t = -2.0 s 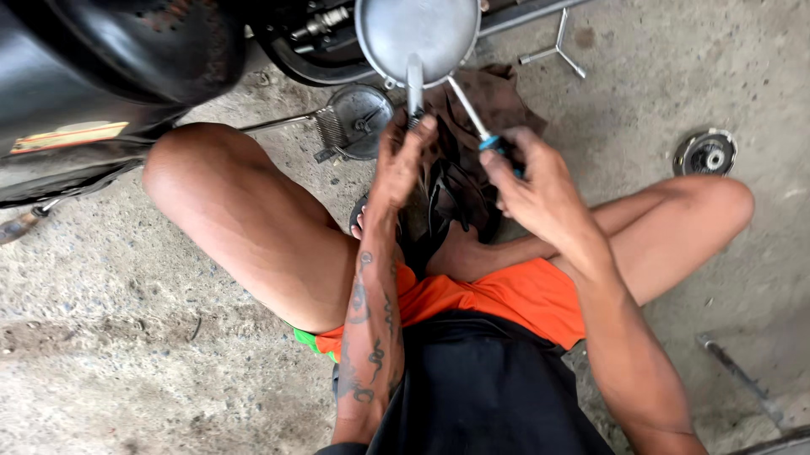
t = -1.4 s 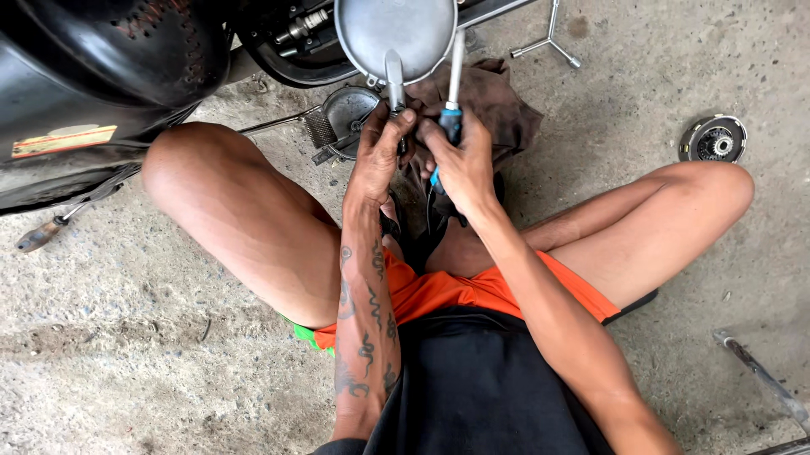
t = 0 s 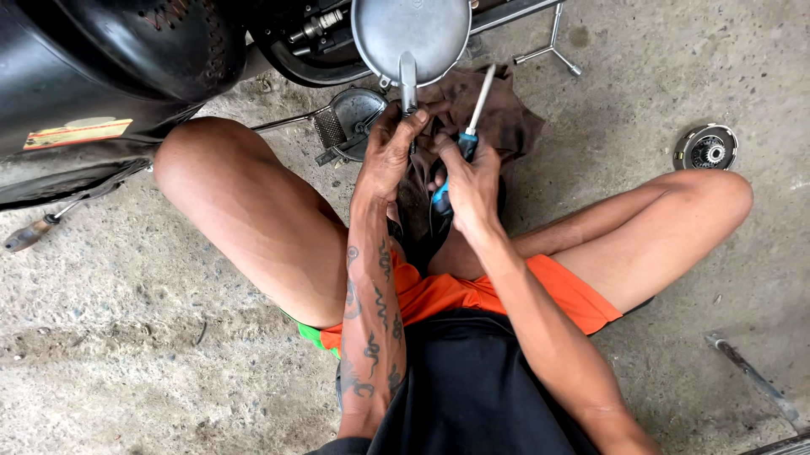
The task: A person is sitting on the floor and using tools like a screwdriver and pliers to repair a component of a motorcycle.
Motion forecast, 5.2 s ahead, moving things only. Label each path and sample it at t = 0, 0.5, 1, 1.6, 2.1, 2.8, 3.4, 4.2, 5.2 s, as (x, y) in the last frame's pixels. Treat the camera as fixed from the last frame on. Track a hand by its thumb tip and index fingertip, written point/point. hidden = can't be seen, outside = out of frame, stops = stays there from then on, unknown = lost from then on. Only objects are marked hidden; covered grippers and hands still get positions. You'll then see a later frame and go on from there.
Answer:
blue and black handled screwdriver: (467, 140) (468, 190) (429, 175) (430, 159) (454, 184) (435, 187) (438, 170) (439, 161) (439, 158)
round silver engine cover with lever shaft: (410, 28) (410, 32) (409, 25) (403, 22) (403, 21) (402, 21) (400, 25) (399, 34) (400, 42)
right hand: (437, 132)/(438, 142) (452, 192)/(450, 172) (415, 129)/(414, 149) (417, 123)/(422, 138) (452, 166)/(444, 157) (425, 177)/(425, 174) (433, 175)/(438, 164) (443, 182)/(442, 168) (442, 175)/(442, 160)

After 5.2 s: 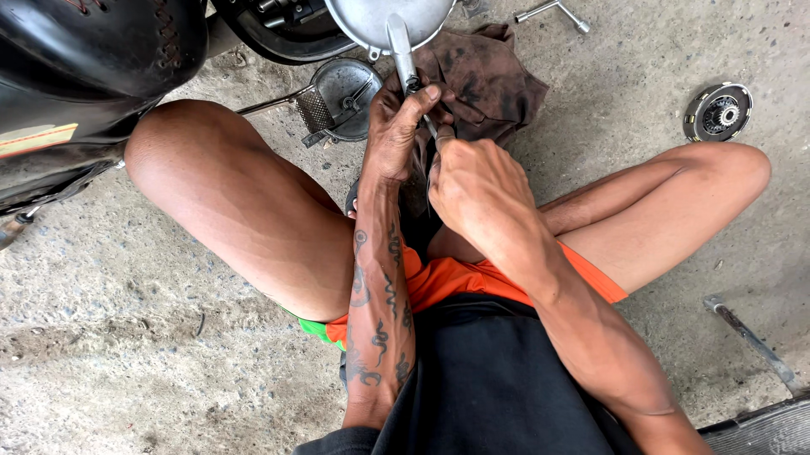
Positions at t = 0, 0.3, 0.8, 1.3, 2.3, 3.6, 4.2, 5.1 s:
blue and black handled screwdriver: (440, 145) (439, 141) (449, 151) (458, 175) (467, 159) (472, 162) (472, 162) (484, 111)
round silver engine cover with lever shaft: (390, 9) (389, 13) (392, 12) (394, 15) (397, 35) (409, 63) (404, 61) outside
left hand: (437, 89)/(428, 83) (439, 89)/(427, 86) (443, 91)/(431, 86) (442, 85)/(435, 83) (444, 94)/(433, 88) (440, 85)/(436, 92) (443, 88)/(436, 85) (444, 82)/(433, 65)
right hand: (444, 165)/(443, 147) (439, 164)/(442, 156) (447, 155)/(447, 161) (454, 184)/(438, 142) (458, 152)/(449, 159) (473, 174)/(463, 154) (472, 174)/(464, 154) (486, 111)/(474, 90)

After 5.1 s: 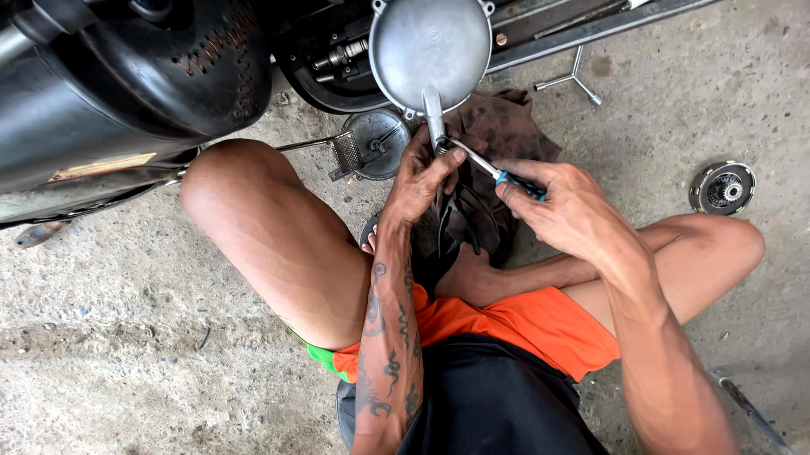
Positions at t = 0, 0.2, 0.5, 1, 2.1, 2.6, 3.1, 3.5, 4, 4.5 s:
blue and black handled screwdriver: (501, 177) (498, 175) (496, 175) (504, 162) (481, 219) (480, 218) (480, 211) (492, 198) (511, 185) (480, 209)
round silver engine cover with lever shaft: (430, 53) (428, 51) (428, 51) (427, 52) (430, 98) (429, 106) (429, 107) (428, 105) (437, 119) (438, 132)
left hand: (468, 149)/(460, 132) (465, 147)/(457, 131) (466, 144)/(457, 132) (463, 133)/(460, 130) (467, 148)/(459, 144) (465, 147)/(458, 143) stops
right hand: (504, 178)/(494, 158) (495, 175)/(490, 164) (492, 174)/(481, 161) (493, 150)/(500, 140) (480, 229)/(478, 208) (479, 230)/(478, 214) (477, 223)/(480, 225) (497, 206)/(503, 232) (499, 172)/(514, 194) (482, 226)/(482, 237)

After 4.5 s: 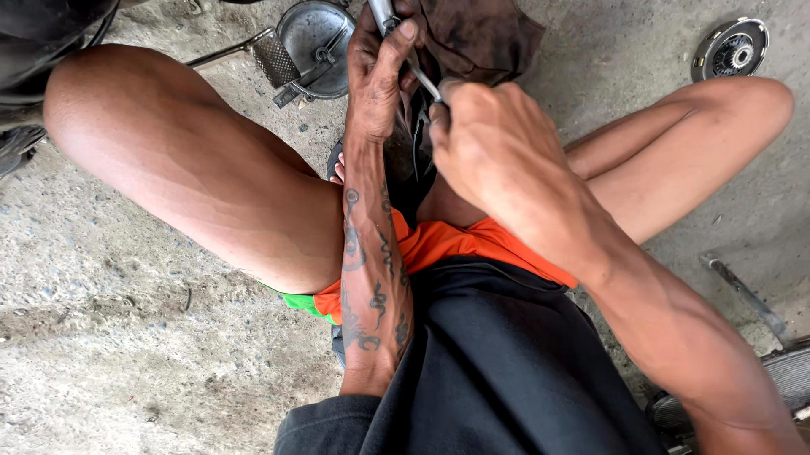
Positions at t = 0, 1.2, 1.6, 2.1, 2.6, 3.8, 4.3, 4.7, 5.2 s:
blue and black handled screwdriver: (443, 104) (445, 103) (457, 84) (448, 101) (458, 123) (429, 95) stops
round silver engine cover with lever shaft: (378, 5) (384, 26) (377, 8) outside outside outside stops
left hand: (410, 25)/(409, 14) (410, 40)/(400, 17) (412, 38)/(400, 27) (410, 43)/(397, 48) (411, 22)/(406, 8) (409, 22)/outside (410, 23)/outside (394, 23)/outside (383, 30)/(394, 2)
right hand: (446, 125)/(449, 139) (449, 115)/(451, 127) (447, 79)/(452, 119) (451, 113)/(446, 127) (455, 124)/(462, 108) (406, 58)/(415, 48) (406, 44)/(412, 12) (402, 35)/(397, 12) (401, 44)/(395, 18)

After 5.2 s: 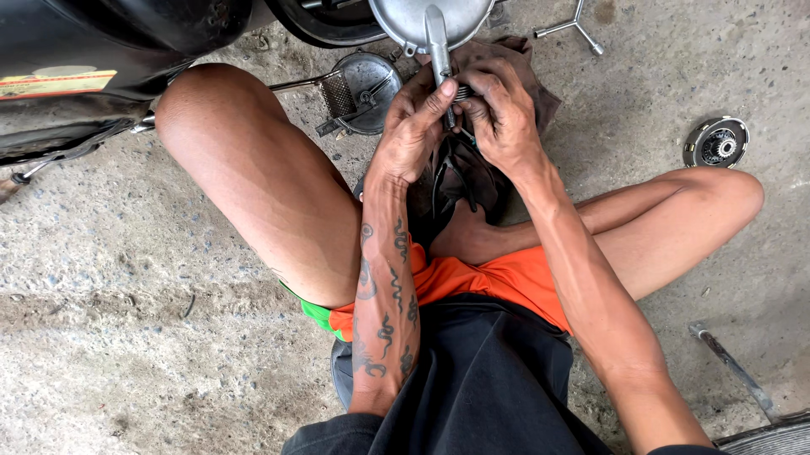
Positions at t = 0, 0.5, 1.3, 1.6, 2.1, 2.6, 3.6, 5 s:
round silver engine cover with lever shaft: (430, 6) (433, 3) (438, 3) (448, 7) (447, 12) (443, 19) stops
left hand: (451, 85)/(461, 65) (451, 89)/(458, 60) (463, 103)/(454, 76) (457, 95)/(448, 73) (442, 98)/(451, 77) (449, 100)/(454, 89) (473, 105)/(463, 88) (465, 112)/(458, 92)
right hand: (464, 98)/(460, 77) (488, 109)/(463, 81) (464, 102)/(453, 91) (462, 114)/(459, 106) (453, 107)/(459, 112) (454, 105)/(459, 106) (463, 109)/(471, 99) (453, 114)/(455, 101)

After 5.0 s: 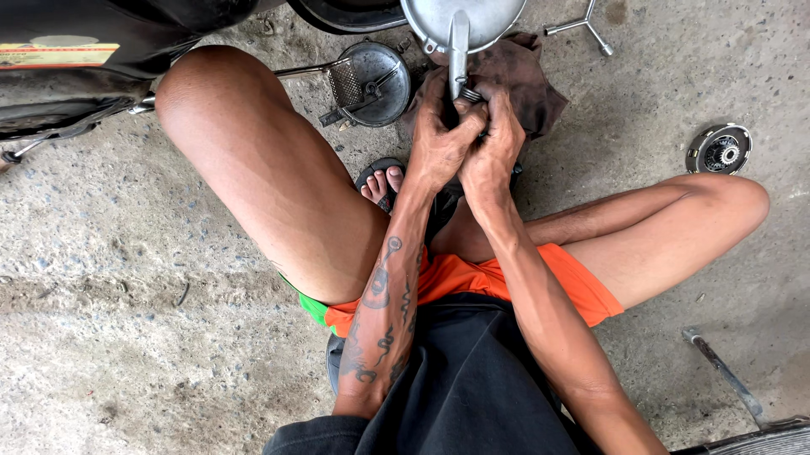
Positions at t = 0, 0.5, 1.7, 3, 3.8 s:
round silver engine cover with lever shaft: (463, 8) (465, 9) (467, 32) outside outside
small dark coil spring: (470, 95) (468, 97) (473, 88) (483, 61) (481, 62)
left hand: (477, 107)/(472, 85) (481, 100)/(477, 82) (488, 95)/(488, 75) (495, 63)/(495, 43) (472, 60)/(443, 34)
right hand: (465, 107)/(469, 94) (461, 107)/(477, 81) (478, 106)/(469, 92) (504, 76)/(528, 37) (482, 79)/(485, 44)

